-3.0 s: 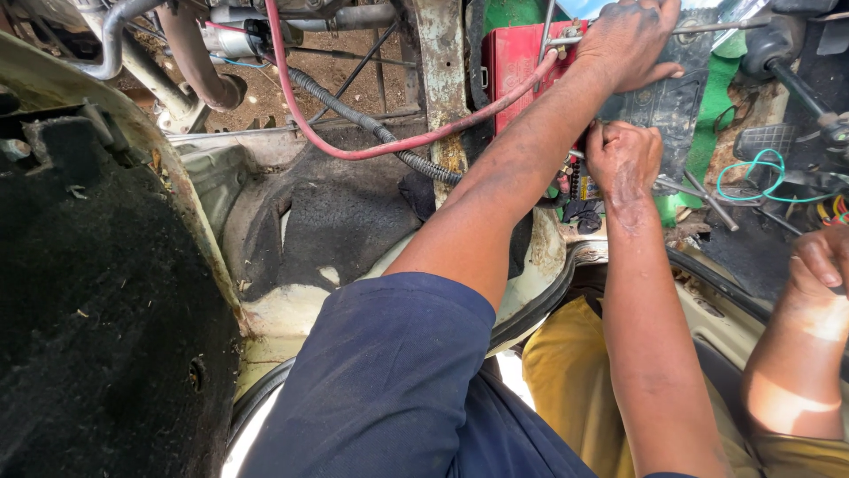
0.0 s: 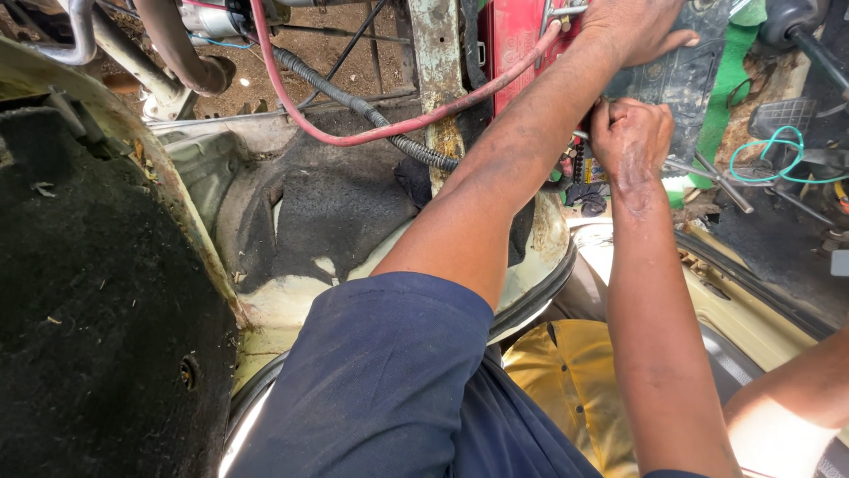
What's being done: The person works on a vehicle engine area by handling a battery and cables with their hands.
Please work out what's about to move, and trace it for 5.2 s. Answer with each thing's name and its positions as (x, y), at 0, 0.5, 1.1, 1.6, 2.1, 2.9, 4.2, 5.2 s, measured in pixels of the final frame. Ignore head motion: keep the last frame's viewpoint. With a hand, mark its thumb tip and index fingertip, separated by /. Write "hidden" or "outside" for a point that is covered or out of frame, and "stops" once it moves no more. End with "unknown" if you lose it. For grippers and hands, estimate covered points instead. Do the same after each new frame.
metal T-handle socket wrench: (650, 158) (649, 158) (647, 162) (646, 163) (649, 161) (650, 159) (643, 167) (638, 174)
right hand: (599, 100)/(606, 128) (596, 101)/(602, 125) (596, 106)/(601, 131) (597, 108)/(600, 132) (601, 105)/(604, 130) (599, 103)/(606, 130) (603, 113)/(607, 134) (585, 116)/(584, 139)

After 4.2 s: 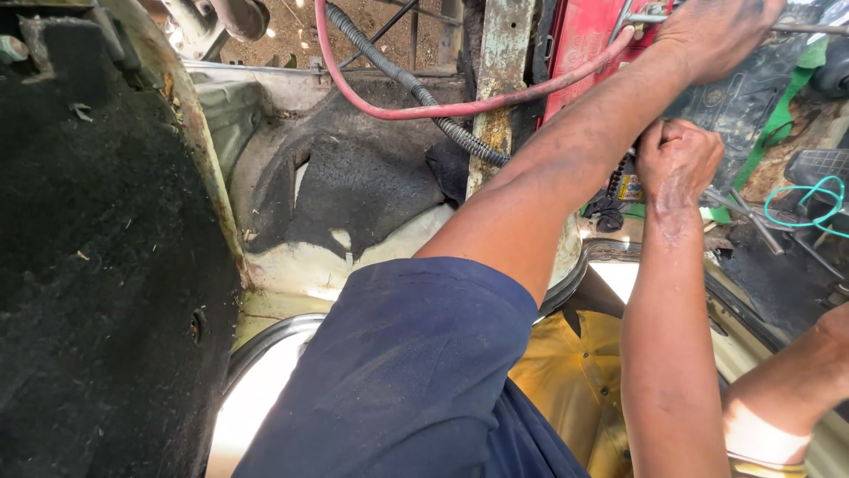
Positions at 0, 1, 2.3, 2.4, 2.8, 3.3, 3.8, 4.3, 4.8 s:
left hand: (748, 26)/(758, 4) (741, 34)/(727, 9) (737, 46)/(722, 19) (737, 46)/(724, 18) (744, 37)/(735, 17) (740, 34)/(736, 14) (742, 41)/(734, 17) (747, 34)/(740, 11) (750, 15)/outside
right hand: (661, 122)/(658, 144) (646, 121)/(637, 145) (644, 124)/(638, 148) (644, 124)/(638, 148) (648, 123)/(646, 149) (648, 121)/(648, 146) (643, 126)/(644, 150) (650, 121)/(649, 149) (650, 114)/(651, 142)

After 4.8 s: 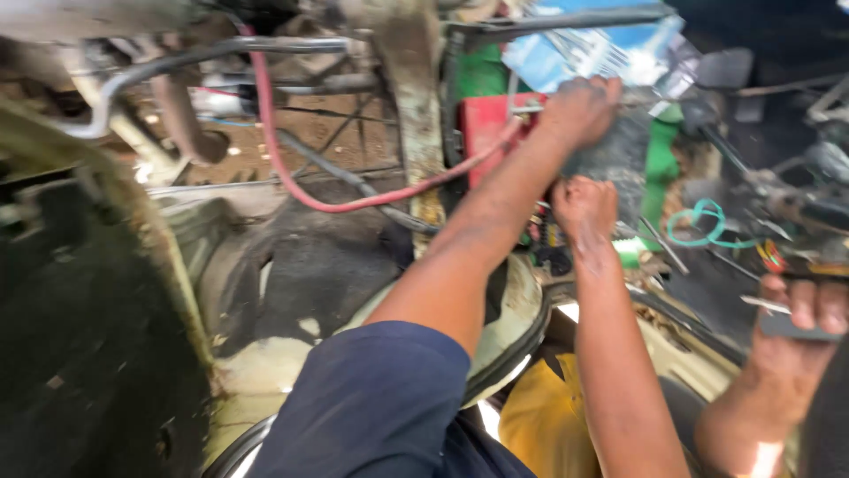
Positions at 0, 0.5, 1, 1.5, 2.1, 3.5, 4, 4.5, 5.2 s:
long metal T-handle wrench: (597, 102) (592, 99) (588, 97) (587, 99) (607, 102) hidden (613, 110) (619, 108) (620, 106)
metal T-handle socket wrench: (602, 224) (597, 216) (600, 212) (608, 215) (611, 219) (617, 221) (618, 228) stops
right hand: (560, 181)/(569, 201) (556, 174)/(562, 194) (563, 173)/(566, 191) (563, 172)/(569, 189) (567, 176)/(572, 194) (573, 180)/(579, 197) (576, 185)/(582, 202) stops

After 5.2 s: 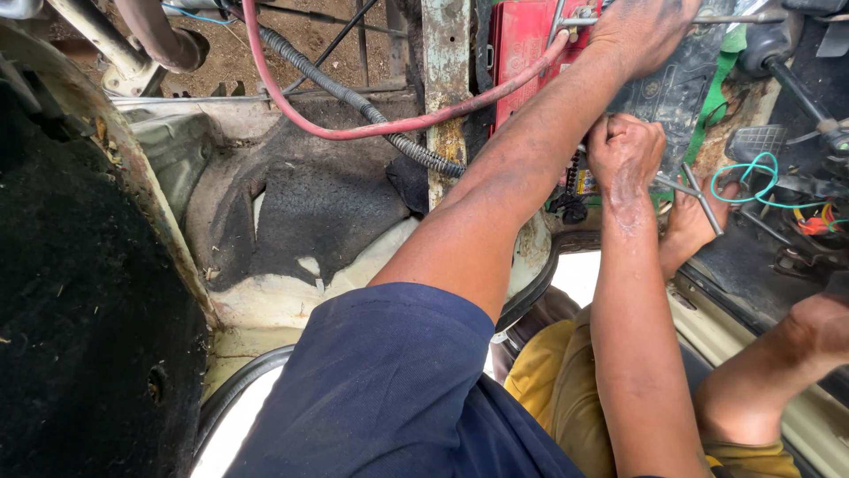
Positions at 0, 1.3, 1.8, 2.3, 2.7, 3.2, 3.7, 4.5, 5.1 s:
long metal T-handle wrench: (663, 20) (659, 14) (668, 19) (676, 23) (683, 26) (687, 24) (685, 24) (681, 22) (685, 17)
right hand: (602, 116)/(604, 139) (606, 116)/(607, 133) (606, 104)/(608, 131) (617, 124)/(621, 146) (616, 124)/(620, 145) stops

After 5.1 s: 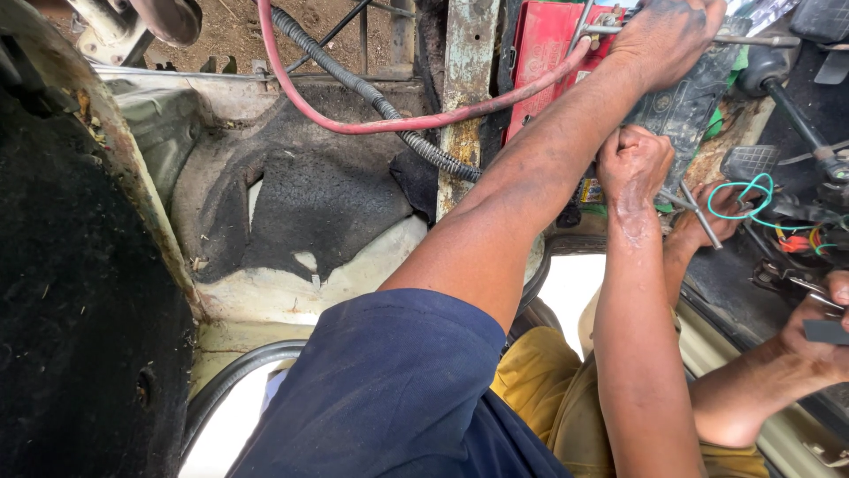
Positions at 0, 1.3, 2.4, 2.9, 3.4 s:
metal T-handle socket wrench: (647, 183) (653, 186) (656, 193) (657, 196) (654, 204)
left hand: (685, 33)/(699, 1) (696, 27)/(705, 1) (696, 35)/(703, 12) (705, 38)/(706, 15) (703, 41)/(707, 17)
right hand: (613, 126)/(614, 150) (619, 129)/(619, 150) (622, 132)/(619, 155) (622, 133)/(619, 155) (618, 142)/(616, 164)

